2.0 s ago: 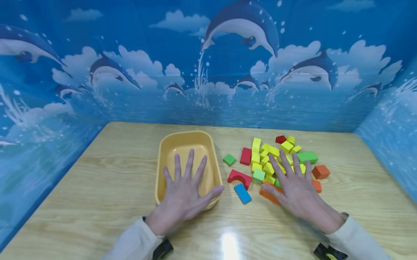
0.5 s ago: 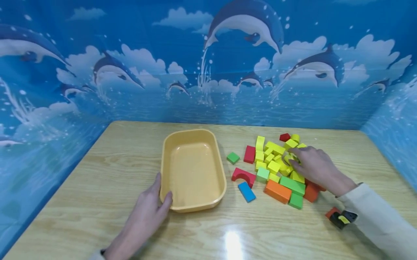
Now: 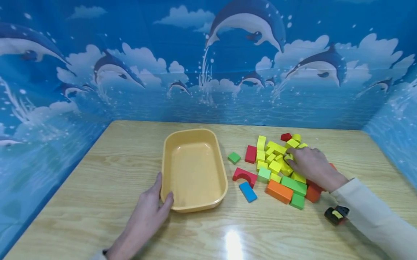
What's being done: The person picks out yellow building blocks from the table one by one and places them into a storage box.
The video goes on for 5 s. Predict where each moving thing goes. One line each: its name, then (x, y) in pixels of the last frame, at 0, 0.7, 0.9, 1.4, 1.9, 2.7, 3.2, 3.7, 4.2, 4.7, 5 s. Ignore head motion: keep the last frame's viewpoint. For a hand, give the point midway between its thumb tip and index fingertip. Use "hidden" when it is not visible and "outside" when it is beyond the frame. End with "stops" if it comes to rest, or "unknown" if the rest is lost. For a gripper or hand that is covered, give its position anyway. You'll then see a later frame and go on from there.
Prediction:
yellow cylinder block: (290, 157) (291, 157) (290, 152) (241, 154) (192, 181) (185, 198) stops
yellow cylinder block: (297, 138) (297, 138) (297, 138) (297, 138) (297, 138) (297, 138) (297, 138) (298, 138) (298, 138) (300, 136) (294, 129)
right hand: (287, 157) (289, 153) (286, 148) (235, 155) (190, 183) (182, 200) (223, 157) (295, 138) (296, 138) (297, 136) (292, 130)

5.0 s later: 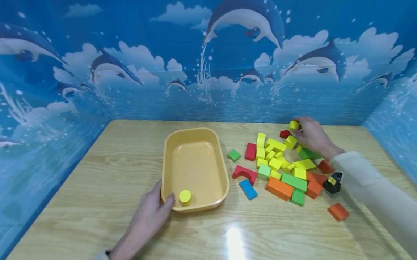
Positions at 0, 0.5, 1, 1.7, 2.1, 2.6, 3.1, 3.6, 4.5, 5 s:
yellow cylinder block: (294, 126) (254, 140) (209, 169) (196, 193) (197, 195) stops
yellow arch block: (285, 164) (285, 164) (285, 164) (285, 164) (285, 164) (285, 164) (286, 164) (286, 164) (280, 153) (280, 151)
right hand: (292, 127) (251, 142) (204, 172) (194, 189) (193, 189) (193, 189) (236, 154) (281, 162) (284, 146) (279, 154)

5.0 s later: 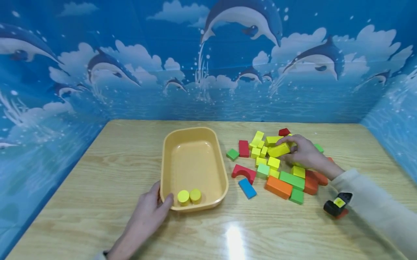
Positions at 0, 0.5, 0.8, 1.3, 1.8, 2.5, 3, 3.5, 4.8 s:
yellow arch block: (279, 150) (276, 148) (275, 147) (243, 152) (209, 183) (209, 194) stops
right hand: (278, 152) (274, 149) (280, 152) (242, 154) (209, 182) (209, 196) (210, 196) (209, 194) (305, 164)

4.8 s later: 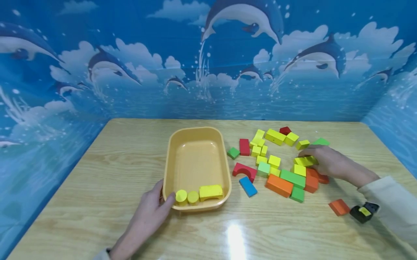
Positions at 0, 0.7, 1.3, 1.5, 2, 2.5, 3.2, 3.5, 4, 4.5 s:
yellow rectangular block: (306, 161) (276, 146) (196, 169) (187, 180) stops
small yellow block: (303, 144) (303, 144) (303, 144) (303, 144) (303, 144) (303, 144) (303, 144) (303, 145) (302, 144) (257, 138)
right hand: (306, 163) (274, 150) (196, 170) (187, 180) (184, 182) (205, 156) (303, 141) (306, 145) (302, 144) (256, 140)

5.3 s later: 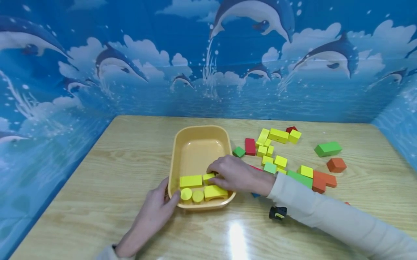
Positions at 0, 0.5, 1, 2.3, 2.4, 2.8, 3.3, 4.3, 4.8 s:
small yellow block: (208, 178) (207, 183) (204, 186) (196, 188) stops
yellow cube block: (295, 136) (295, 136) (295, 136) (295, 136) (295, 136) (295, 136) (294, 137) (251, 145) (225, 177)
right hand: (206, 181) (206, 183) (201, 187) (231, 159) (247, 149) (289, 137) (291, 137) (248, 144) (218, 177)

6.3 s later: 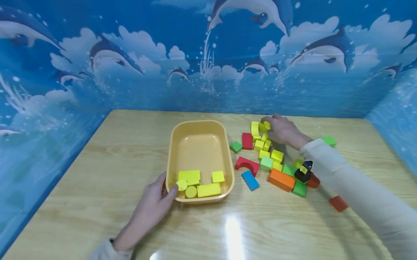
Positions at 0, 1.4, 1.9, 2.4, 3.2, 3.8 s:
long yellow block with hole: (266, 126) (265, 130) (244, 121) (205, 153) (203, 176) (202, 176)
right hand: (263, 126) (265, 134) (246, 130) (203, 158) (198, 174) (199, 171)

